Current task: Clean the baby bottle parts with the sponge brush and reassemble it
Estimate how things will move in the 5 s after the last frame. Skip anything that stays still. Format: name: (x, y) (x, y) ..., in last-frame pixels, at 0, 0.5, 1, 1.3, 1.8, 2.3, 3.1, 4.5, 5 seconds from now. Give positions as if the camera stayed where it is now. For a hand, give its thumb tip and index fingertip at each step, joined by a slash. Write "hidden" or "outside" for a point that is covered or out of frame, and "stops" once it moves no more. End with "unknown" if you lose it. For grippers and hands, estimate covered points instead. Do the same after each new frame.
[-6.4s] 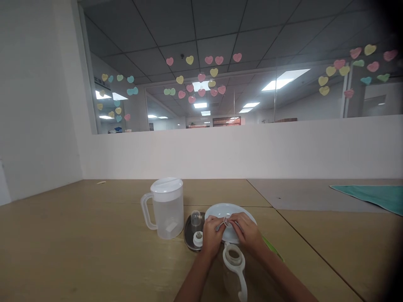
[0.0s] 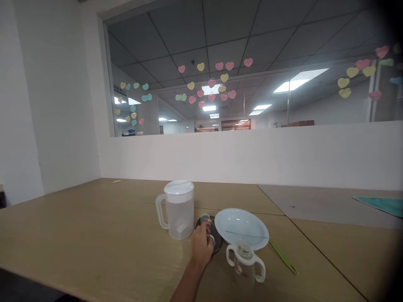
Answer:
white bottle collar with nipple: (210, 239) (211, 237) (207, 216) (231, 209) (239, 223) (249, 229) (243, 244) (245, 244) (245, 241)
left hand: (207, 239)/(211, 226) (207, 239)/(213, 231) (205, 219)/(204, 214) (227, 213)/(224, 208) (230, 212)/(219, 206) (236, 219)/(228, 217) (243, 260)/(237, 233) (247, 261)/(241, 250) (245, 259)/(237, 244)

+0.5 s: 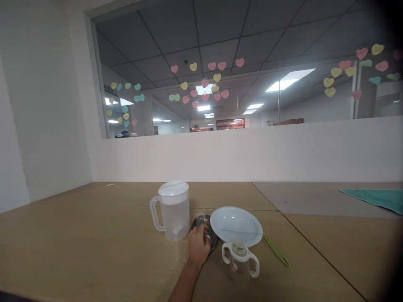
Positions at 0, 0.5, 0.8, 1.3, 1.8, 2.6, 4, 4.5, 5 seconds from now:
white bottle collar with nipple: (207, 237) (202, 216) (225, 208) (233, 222) (242, 227) (237, 243) stops
left hand: (204, 239)/(209, 231) (200, 220)/(200, 215) (221, 213)/(218, 207) (224, 212)/(214, 206) (230, 218)/(222, 216) (238, 258)/(232, 231) (242, 259)/(236, 249) (240, 257)/(232, 243) (242, 259)/(232, 242)

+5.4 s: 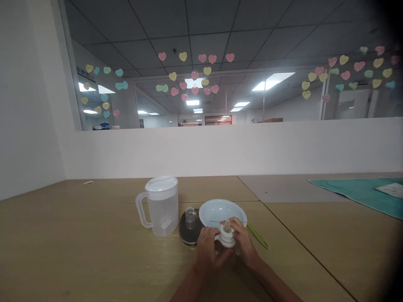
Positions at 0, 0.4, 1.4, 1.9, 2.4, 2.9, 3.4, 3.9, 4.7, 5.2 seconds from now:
left hand: (231, 249)/(221, 236) (231, 250)/(224, 240) (231, 250)/(223, 239) (232, 248)/(222, 228) (232, 248)/(223, 224) (228, 248)/(220, 225) (230, 249)/(222, 228) (230, 248)/(221, 229) (227, 248)/(219, 228) (205, 228)/(203, 220)
right hand: (232, 229)/(220, 225) (234, 228)/(225, 225) (234, 235)/(225, 228) (236, 239)/(232, 231) (232, 246)/(230, 232) (228, 237)/(225, 227) (229, 238)/(225, 227) (227, 239)/(224, 228) (226, 238)/(225, 230) (227, 238)/(226, 227)

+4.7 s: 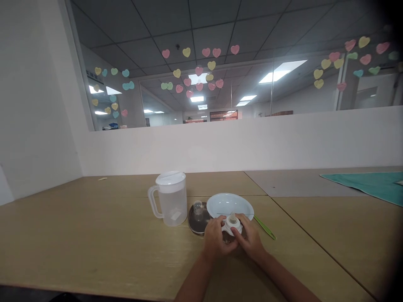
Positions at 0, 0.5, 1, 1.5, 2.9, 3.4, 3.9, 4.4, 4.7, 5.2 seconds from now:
clear dome bottle cap: (198, 210) (198, 210) (197, 210) (199, 209) (198, 213) (202, 209) (227, 217) (230, 218) stops
left hand: (234, 236)/(226, 218) (213, 218)/(210, 211) (200, 216)/(202, 210) (199, 227)/(204, 211) (200, 219)/(198, 207) (204, 216)/(196, 205) (225, 228)/(221, 215) (231, 232)/(231, 215) (232, 232)/(232, 216) (233, 233)/(233, 217)
right hand: (233, 227)/(231, 219) (233, 227)/(233, 217) (233, 226)/(233, 217) (233, 226)/(232, 217) (233, 226)/(232, 217) (233, 226)/(232, 216) (233, 227)/(234, 211) (237, 227)/(235, 214) (237, 227)/(234, 219) (238, 226)/(234, 220)

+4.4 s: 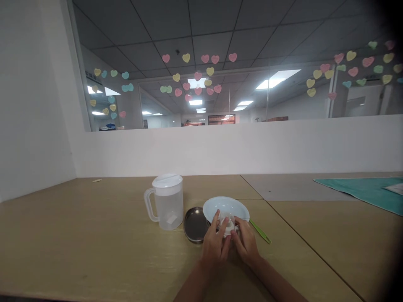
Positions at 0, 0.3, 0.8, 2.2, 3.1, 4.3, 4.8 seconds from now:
clear dome bottle cap: (227, 222) (227, 222) (227, 222) (226, 223) (226, 221) hidden (236, 215)
left hand: (228, 237)/(227, 219) (228, 237)/(229, 220) (229, 237)/(229, 222) (228, 242)/(219, 216) (229, 243)/(219, 217) (228, 243)/(225, 221) (229, 244)/(225, 221)

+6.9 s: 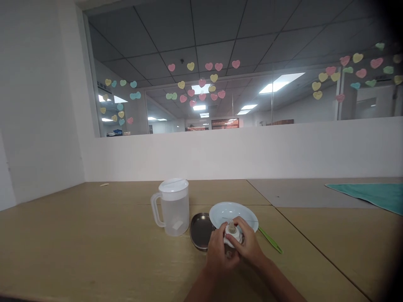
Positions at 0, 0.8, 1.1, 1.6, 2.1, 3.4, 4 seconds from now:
white bottle collar with nipple: (232, 233) (233, 231) (233, 230) (240, 218) (254, 209) (243, 218) (247, 220)
right hand: (229, 234)/(230, 229) (235, 232)/(232, 212) (235, 233)/(230, 219) (236, 220)/(239, 210) (252, 210)/(256, 206) (238, 216)/(239, 212) (247, 210)/(247, 216)

